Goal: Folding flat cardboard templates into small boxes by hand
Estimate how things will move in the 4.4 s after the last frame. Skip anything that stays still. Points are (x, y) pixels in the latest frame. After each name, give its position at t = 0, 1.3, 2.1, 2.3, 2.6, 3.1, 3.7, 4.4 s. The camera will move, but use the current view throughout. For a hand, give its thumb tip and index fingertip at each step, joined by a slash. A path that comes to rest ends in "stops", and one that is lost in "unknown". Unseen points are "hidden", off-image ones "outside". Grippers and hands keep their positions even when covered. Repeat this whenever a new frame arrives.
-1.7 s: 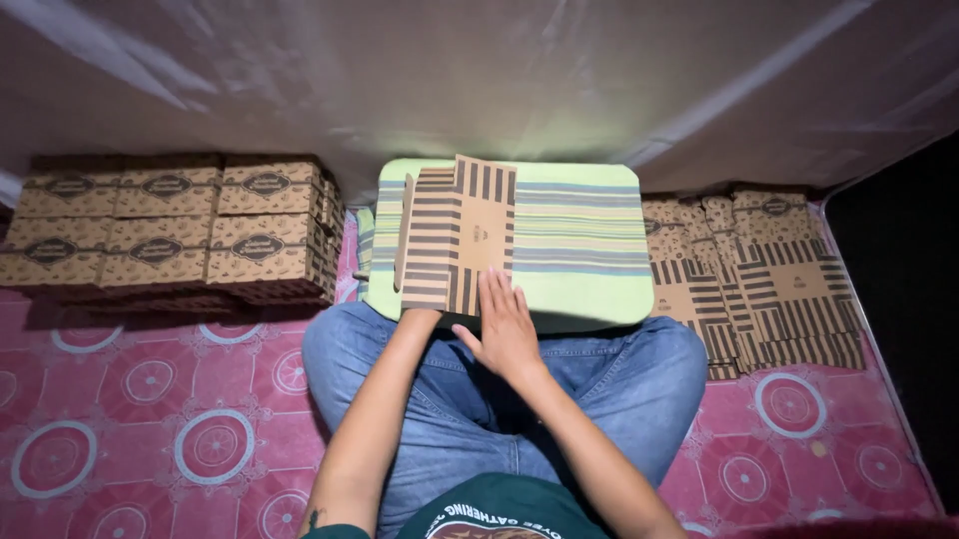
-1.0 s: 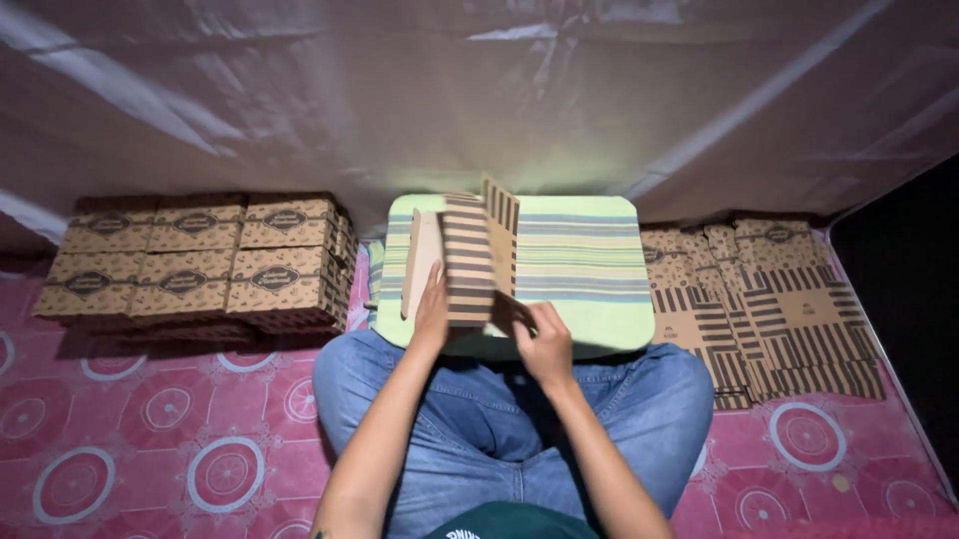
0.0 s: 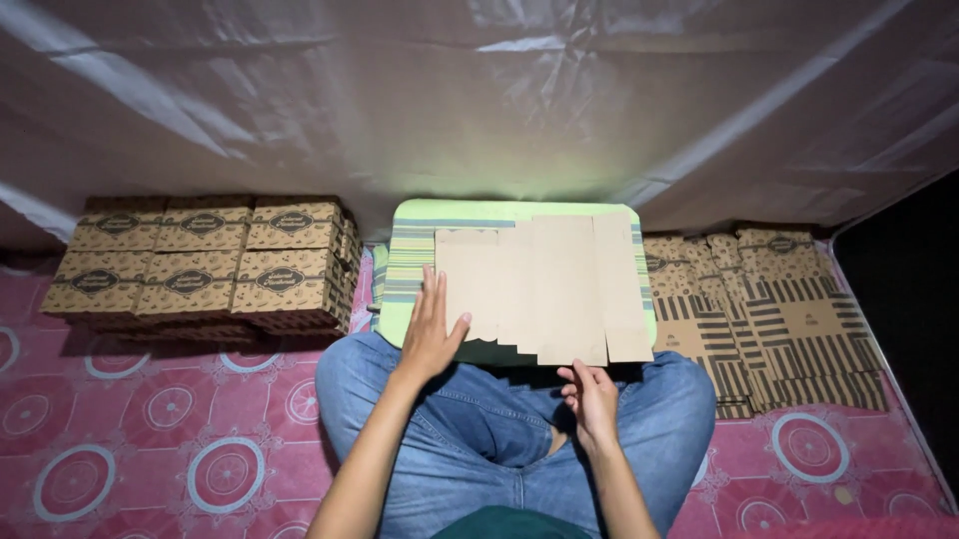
left hand: (468, 311)/(442, 268) (422, 328)/(426, 307) (427, 321)/(426, 315) (425, 321)/(425, 315) (428, 320)/(432, 318) (505, 340)/(488, 307) (508, 320)/(497, 287) (507, 317)/(496, 284)
right hand: (577, 359)/(576, 367) (485, 325)/(488, 317) (429, 321)/(444, 293) (442, 324)/(454, 285) (479, 327)/(486, 281) (537, 315)/(542, 286) (527, 323)/(536, 279) (532, 350)/(534, 296)

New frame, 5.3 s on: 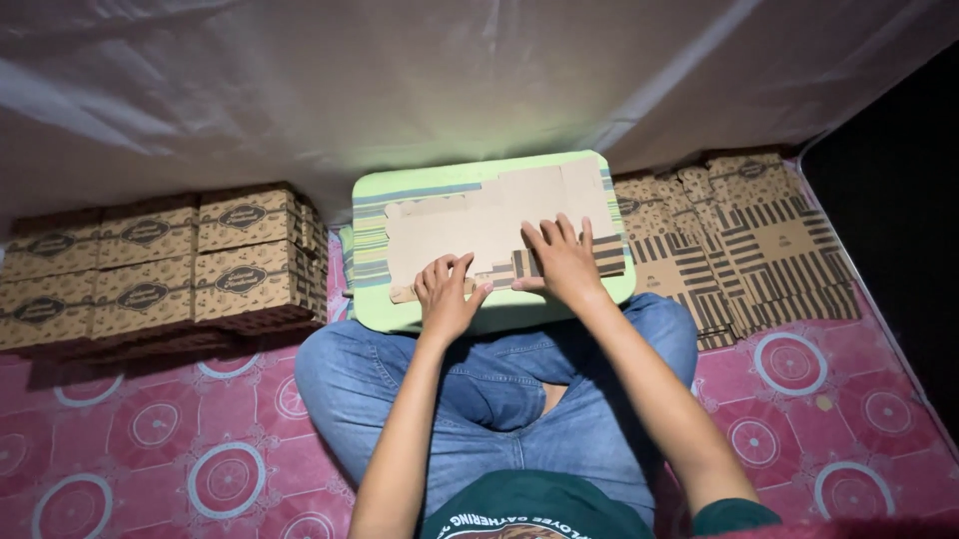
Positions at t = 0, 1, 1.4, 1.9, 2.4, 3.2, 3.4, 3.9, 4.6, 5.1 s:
striped cardboard box template: (505, 235) (506, 232) (508, 235) (514, 271) (497, 287) (517, 264) (520, 257) stops
left hand: (489, 288)/(471, 256) (491, 286)/(472, 257) (480, 305)/(472, 273) (562, 391)/(496, 339) (470, 394)/(451, 372) (430, 263)/(425, 249) (431, 254)/(411, 231) (442, 328)/(427, 290) (459, 302)/(422, 267) (479, 301)/(439, 261)
right hand: (517, 292)/(525, 227) (606, 273)/(626, 214) (601, 293)/(611, 256) (547, 359)/(550, 351) (528, 367)/(528, 342) (522, 332)/(512, 298) (520, 318)/(508, 297) (504, 290)/(502, 255) (506, 298)/(512, 284) (493, 300)/(504, 274)

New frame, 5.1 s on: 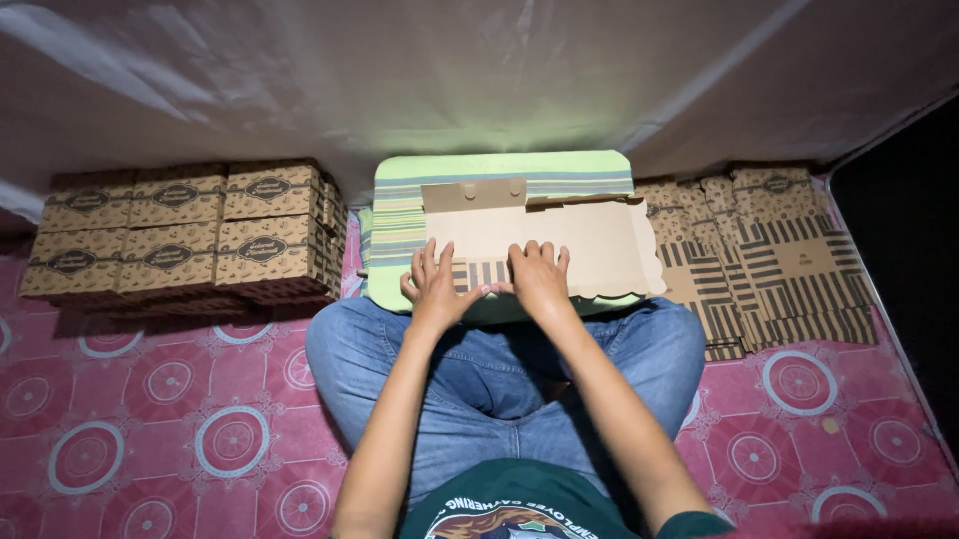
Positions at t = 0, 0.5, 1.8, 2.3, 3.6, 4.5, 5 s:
left hand: (488, 289)/(452, 246) (488, 285)/(482, 257) (535, 283)/(498, 252) (534, 282)/(497, 251) (536, 284)/(500, 252) (506, 300)/(478, 267) (427, 287)/(442, 298)
right hand: (502, 290)/(515, 264) (542, 311)/(544, 268) (591, 309)/(597, 263) (597, 286)/(601, 258) (645, 296)/(656, 253) (670, 268)/(662, 274) (679, 273)/(667, 273)

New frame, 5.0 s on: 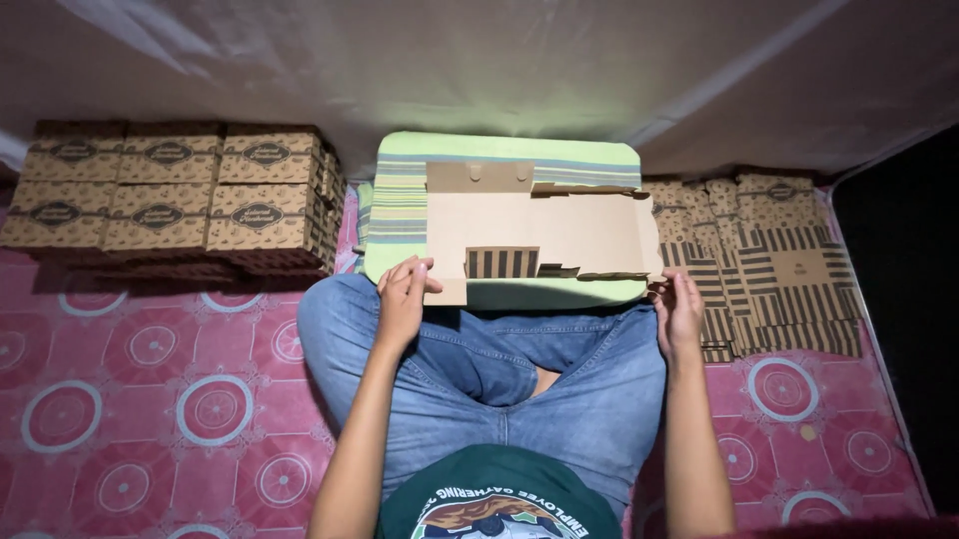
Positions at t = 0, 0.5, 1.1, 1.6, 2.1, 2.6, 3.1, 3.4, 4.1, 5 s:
striped cardboard box template: (539, 229) (536, 232) (520, 253) (517, 274) (505, 267) (510, 282) (507, 262) (507, 256) (506, 251) (502, 241)
left hand: (427, 268)/(441, 280) (469, 325)/(455, 281) (504, 369)/(522, 354) (496, 348)/(484, 323) (482, 322)/(447, 284) (458, 354)/(444, 313) (474, 344)/(466, 303) (480, 346)/(436, 306) (466, 374)/(467, 363) (459, 312)/(455, 309)
right hand: (679, 271)/(667, 270) (620, 283)/(629, 269) (541, 287)/(563, 287) (562, 326)/(564, 272) (572, 289)/(580, 255) (574, 353)/(585, 302) (580, 334)/(556, 299) (565, 329)/(581, 294) (542, 372)/(540, 356) (560, 311)/(563, 311)

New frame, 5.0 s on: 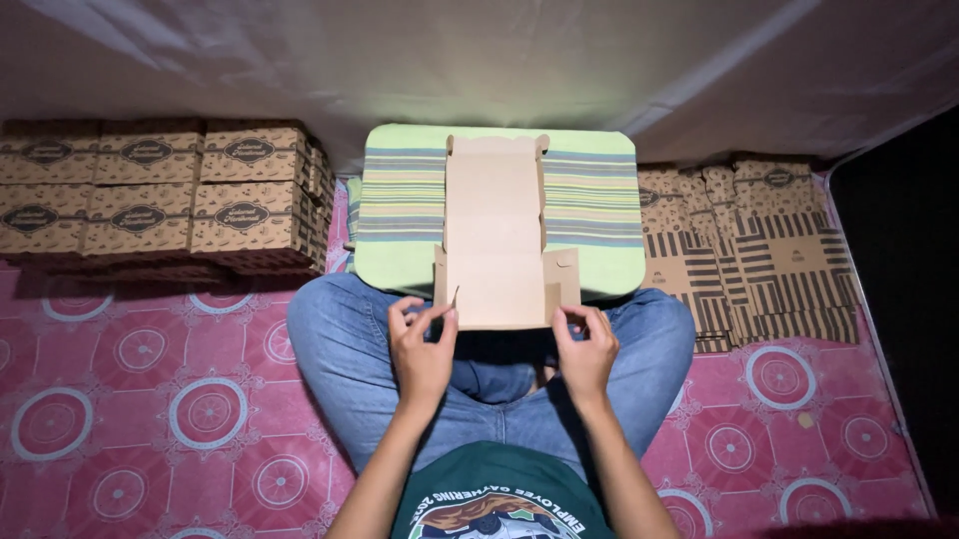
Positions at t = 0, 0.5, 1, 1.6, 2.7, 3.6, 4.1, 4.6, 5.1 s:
striped cardboard box template: (498, 240) (494, 223) (494, 221) (494, 219) stops
left hand: (454, 315)/(450, 312) (452, 295)/(450, 287) (443, 291)/(439, 275) (448, 297)/(437, 268) (447, 297)/(442, 277) (452, 307)/(443, 284) (446, 295)/(445, 288) (546, 310)/(546, 289) (544, 298)/(543, 276)
right hand: (558, 311)/(561, 311) (555, 289)/(554, 286) (446, 312)/(450, 296) (448, 309)/(448, 298) (460, 307)/(458, 301) (470, 297)/(464, 295) (528, 276)/(523, 271) (566, 288)/(578, 272) (553, 284)/(564, 273)

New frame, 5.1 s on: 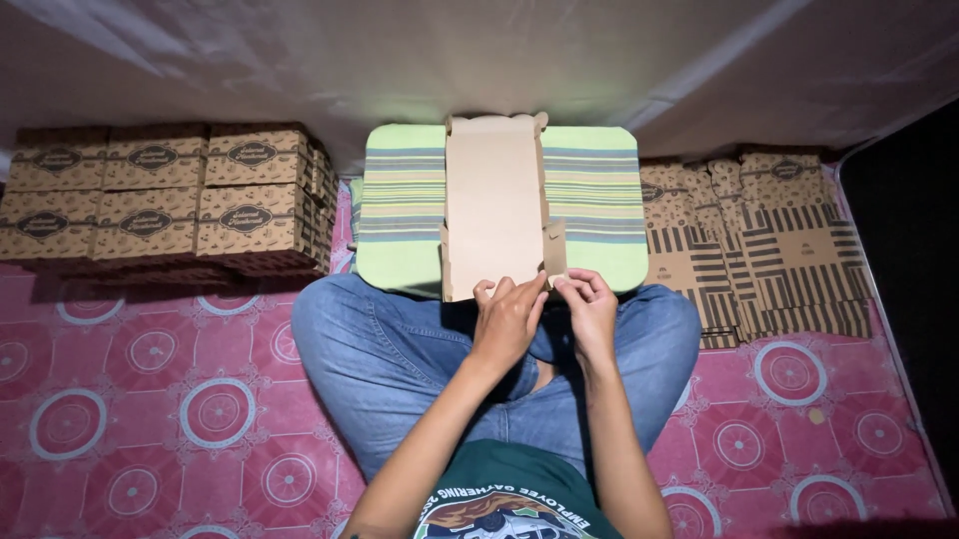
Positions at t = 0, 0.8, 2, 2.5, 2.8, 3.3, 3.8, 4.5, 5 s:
left hand: (546, 296)/(545, 273) (542, 298)/(549, 273) (541, 297)/(550, 270) (540, 301)/(552, 280) (541, 300)/(551, 280) (538, 303)/(551, 288) (467, 257)/(443, 214) (467, 256)/(467, 213) (465, 253)/(456, 196)
right hand: (556, 281)/(566, 270) (554, 282)/(565, 269) (562, 280)/(567, 271) (563, 280)/(570, 270) (558, 280)/(563, 270) (561, 283)/(559, 277) (544, 245)/(560, 221) (541, 239)/(535, 207) (541, 232)/(554, 198)

